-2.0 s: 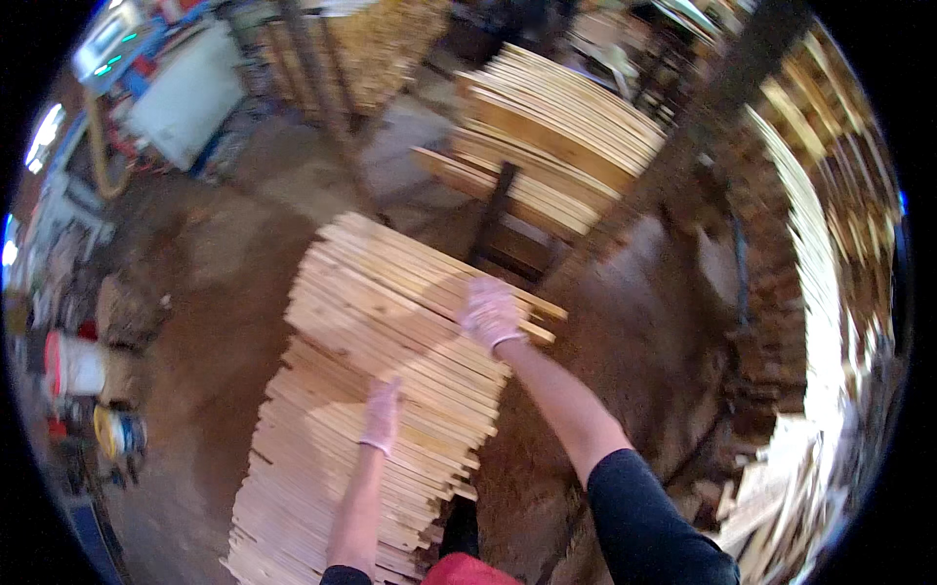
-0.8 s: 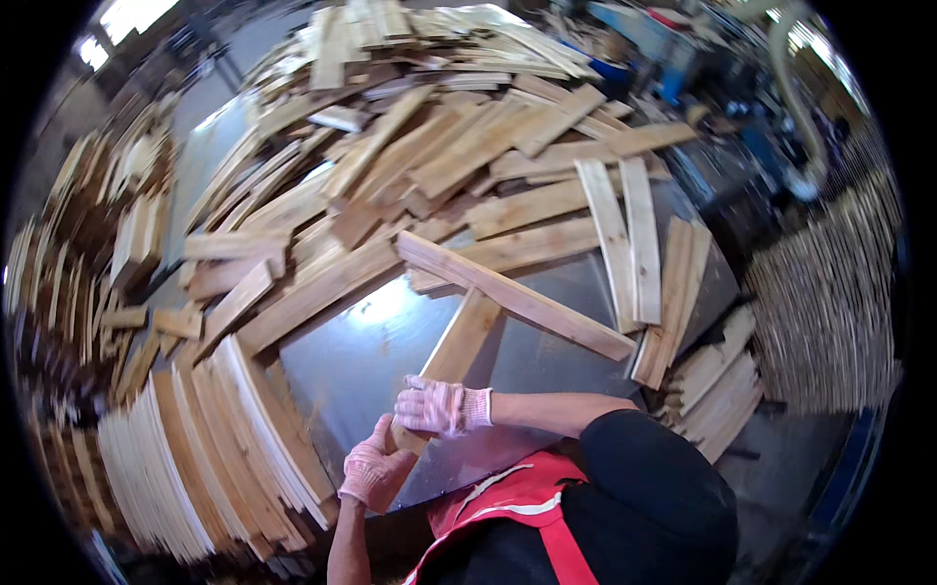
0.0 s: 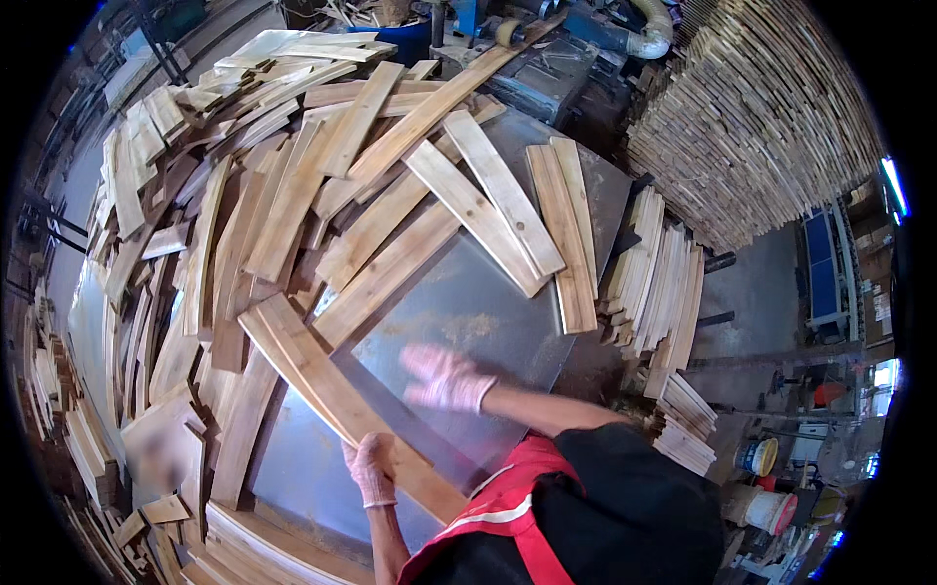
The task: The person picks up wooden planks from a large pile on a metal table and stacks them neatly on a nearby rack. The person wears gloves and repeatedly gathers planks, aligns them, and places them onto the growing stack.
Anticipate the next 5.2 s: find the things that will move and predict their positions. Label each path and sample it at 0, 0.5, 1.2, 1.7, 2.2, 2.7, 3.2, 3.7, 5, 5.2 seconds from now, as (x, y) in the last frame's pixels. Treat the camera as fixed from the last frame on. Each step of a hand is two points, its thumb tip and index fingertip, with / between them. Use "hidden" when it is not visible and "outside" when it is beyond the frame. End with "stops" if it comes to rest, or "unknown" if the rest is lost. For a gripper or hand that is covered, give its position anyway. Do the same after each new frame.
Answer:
bundle of wooden planks: (344, 409) (381, 359) (317, 389) (265, 352) (371, 401) (381, 384) (381, 384) (362, 425) (362, 448) (362, 448)
pinkish wooden plank: (359, 405) (382, 374) hidden hidden hidden hidden hidden hidden hidden hidden
pale wooden plank: (505, 190) (499, 193) (505, 194) (505, 194) (505, 194) (482, 211) (464, 195) (381, 404) hidden hidden
pale knotted plank: (476, 216) (476, 216) (476, 216) (476, 216) (476, 216) (476, 216) (477, 193) (370, 412) hidden hidden
wide tan plank: hidden hidden (387, 327) (395, 353) (370, 408) hidden hidden hidden hidden hidden
small bunch of planks: (564, 234) (564, 234) (564, 234) (564, 234) (564, 234) (564, 234) (564, 234) (564, 234) (596, 210) (607, 213)
left hand: (373, 437)/(357, 425) (388, 408)/(372, 402) (365, 414)/(343, 420) (334, 361)/(319, 374) (396, 430)/(366, 449) (360, 360)/(305, 343) (321, 241)/(285, 209) (402, 472)/(394, 470) (390, 285)/(379, 236) (383, 271)/(377, 234)
right hand: (414, 385)/(417, 347) (515, 244)/(535, 215) (249, 118)/(252, 105) (393, 318)/(391, 324) (396, 418)/(396, 413) (502, 271)/(526, 229) (490, 242)/(485, 226) (439, 436)/(412, 395) (597, 231)/(590, 224) (618, 225)/(590, 231)

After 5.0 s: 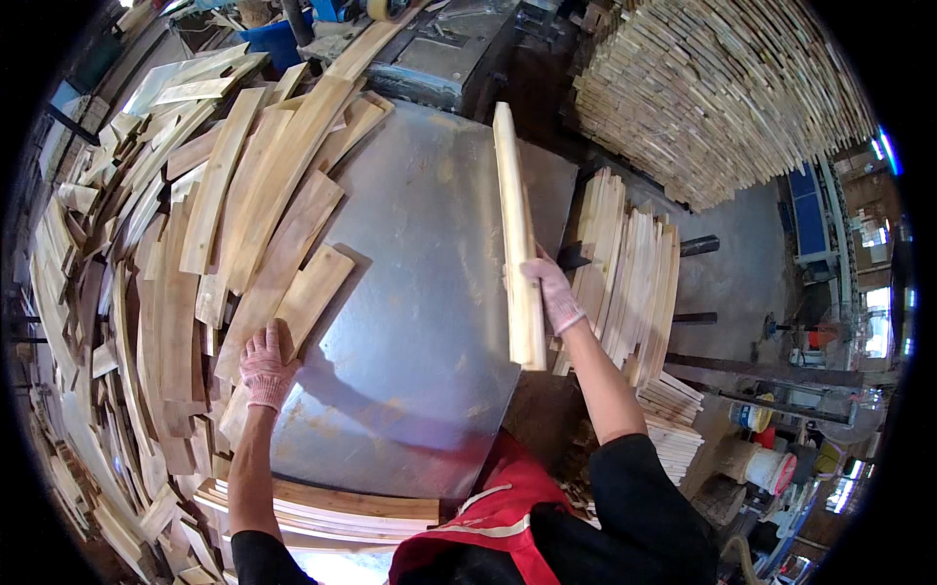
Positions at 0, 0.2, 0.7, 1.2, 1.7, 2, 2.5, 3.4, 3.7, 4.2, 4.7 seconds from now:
bundle of wooden planks: (322, 512) (322, 512) (322, 512) (322, 512) (322, 512) (322, 512) (340, 530) (340, 543) (332, 544) stops
small bunch of planks: (518, 234) (528, 248) (463, 257) (529, 197) (537, 191) (508, 222) stops
light wooden plank: hidden hidden hidden (357, 319) (329, 355) (301, 394) (305, 423) (343, 524) hidden hidden hidden
tan wooden plank: hidden hidden hidden hidden (237, 396) (237, 396) (237, 396) (237, 396) (237, 396) (202, 455) (358, 534)
bark-edged plank: hidden hidden hidden hidden hidden (190, 273) (190, 273) (190, 273) (190, 273) (168, 342) (208, 429)
left hand: (298, 365)/(270, 319) (283, 359)/(266, 319) (435, 357)/(384, 297) (381, 387)/(382, 342) (327, 395)/(363, 390) (336, 448)/(314, 415) (323, 537)/(312, 560) (331, 538)/(314, 564) (260, 486)/(221, 497) (205, 501)/(194, 493) (357, 563)/(350, 558)
right hand: (521, 268)/(516, 247) (547, 265)/(514, 263) (479, 304)/(472, 289) (545, 222)/(554, 210) (559, 236)/(581, 193) (471, 275)/(473, 243) (319, 433)/(309, 414) (297, 488)/(281, 461) (226, 388)/(206, 351) (259, 345)/(233, 298) (311, 443)/(298, 450)

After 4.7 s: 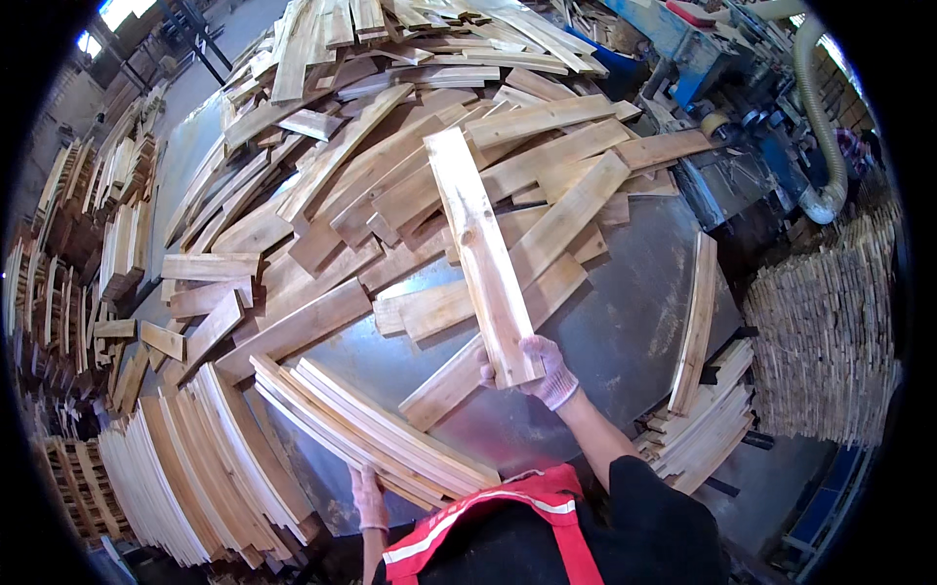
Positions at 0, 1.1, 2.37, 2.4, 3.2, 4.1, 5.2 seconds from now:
bundle of wooden planks: (373, 431) (382, 434) (375, 436) (369, 436) (369, 436) (369, 436) (287, 412)
bark-edged plank: (480, 256) (613, 285) hidden hidden hidden hidden hidden
light wooden plank: (564, 219) (543, 215) (340, 439) (340, 439) hidden hidden hidden
yellowish wooden plank: hidden hidden (504, 291) (506, 296) (451, 317) (263, 446) hidden
pale knotted plank: hidden hidden hidden hidden (503, 306) (463, 360) hidden
left hand: (360, 467)/(348, 458) (482, 306)/(474, 252) (359, 464)/(326, 460) (352, 456)/(316, 452) (458, 366)/(453, 337) (315, 486)/(284, 477) (253, 447)/(262, 432)
right hand: (529, 341)/(485, 339) (583, 359)/(609, 348) (493, 316)/(474, 274) (489, 325)/(470, 284) (508, 264)/(488, 272) (471, 390)/(475, 346) (313, 401)/(319, 358)

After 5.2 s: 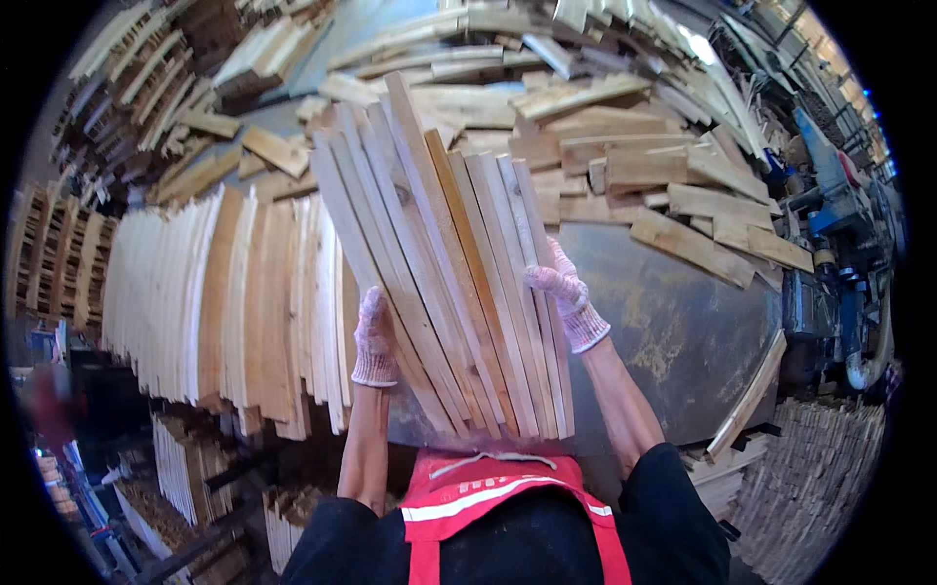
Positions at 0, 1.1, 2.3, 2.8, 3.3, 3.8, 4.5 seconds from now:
bundle of wooden planks: (447, 278) (519, 370) (526, 364) (557, 372) (550, 361) (539, 364) (531, 367)
long brown plank: (471, 278) (528, 389) (534, 371) (594, 296) (756, 218) hidden hidden
left hand: (372, 297)/(386, 286) (465, 410)/(455, 380) (510, 251)/(500, 229) (465, 324)/(407, 282) (488, 412)/(457, 399) (502, 411)/(460, 395) (509, 397)/(469, 379)
right hand: (534, 274)/(529, 242) (586, 376)/(565, 370) (574, 413)/(586, 387) (598, 363)/(575, 332) (747, 144)/(746, 145) (608, 340)/(607, 331) (576, 330)/(563, 325)

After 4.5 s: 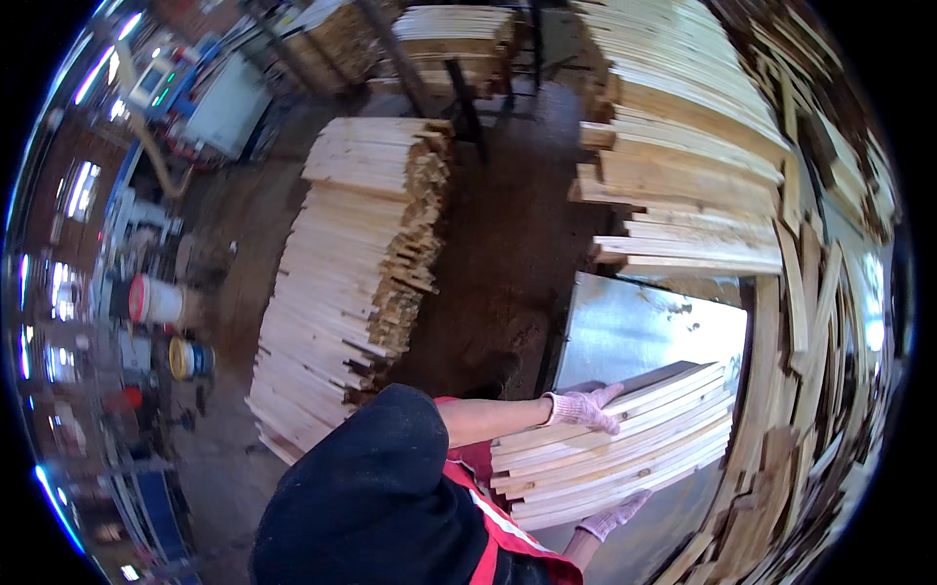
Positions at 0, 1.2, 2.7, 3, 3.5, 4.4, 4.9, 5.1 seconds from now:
bundle of wooden planks: (615, 446) (336, 252) hidden hidden hidden hidden hidden hidden
yellowish wooden plank: hidden hidden outside outside outside (647, 534) (645, 454) (668, 482)
light wooden plank: hidden hidden outside outside (647, 553) (669, 523) hidden hidden
tan wooden plank: hidden hidden hidden hidden (609, 579) outside outside outside
left hand: (613, 432)/(617, 385) (343, 310)/(347, 305) (677, 570)/(705, 569) (663, 578)/(688, 581) (647, 540)/(645, 533) (610, 515)/(622, 510) (608, 458)/(634, 443) (641, 559)/(679, 556)
right hand: (650, 492)/(642, 475) (336, 207)/(354, 207) outside outside outside (577, 561)/outside outside outside

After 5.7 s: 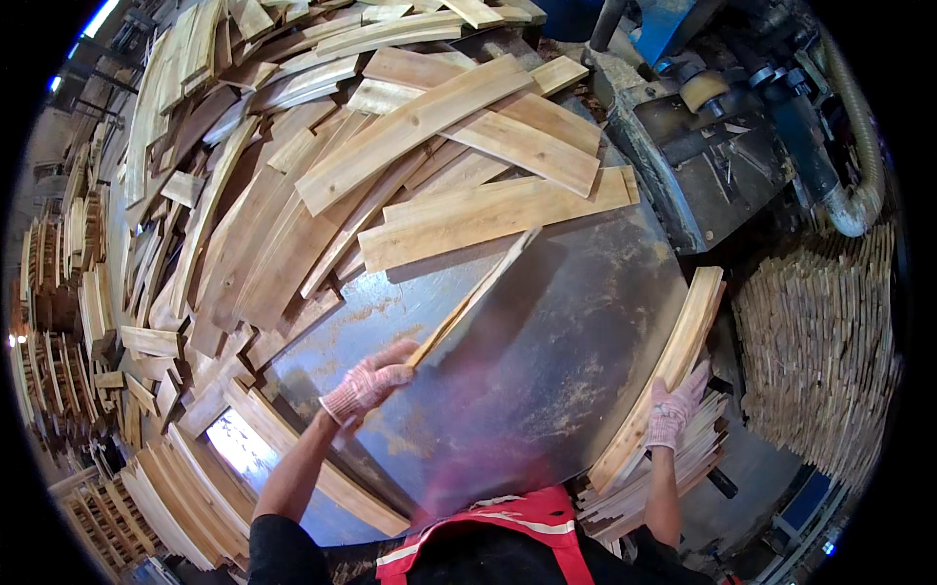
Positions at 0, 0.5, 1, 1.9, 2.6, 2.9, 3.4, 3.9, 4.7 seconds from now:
small bunch of planks: (662, 380) (640, 366) (654, 381) (698, 342) stops
rough-edged plank: (454, 319) (445, 331) (439, 331) (208, 32) stops
knotted wooden plank: (413, 132) (413, 132) (413, 132) (428, 92) (351, 294) (249, 264) (319, 92) (303, 184) (381, 311)
pair of wooden planks: (505, 129) (505, 129) (505, 129) (505, 129) (444, 116) (438, 173) (424, 149) (355, 77) (405, 318)
left hand: (408, 374)/(413, 350) (399, 363)/(462, 368) (421, 381)/(457, 363) (381, 163)/(362, 124) (364, 338)/(385, 327) (263, 282)/(303, 277) (290, 97)/(310, 92) (306, 202)/(315, 204) (415, 347)/(407, 329)
right hand: (665, 380)/(706, 360) (517, 241)/(539, 195) (630, 372)/(662, 332) (611, 205)/(617, 175) (507, 192)/(520, 124) (477, 240)/(502, 187) (443, 188)/(443, 166) (367, 92)/(372, 108) (430, 431)/(445, 369)

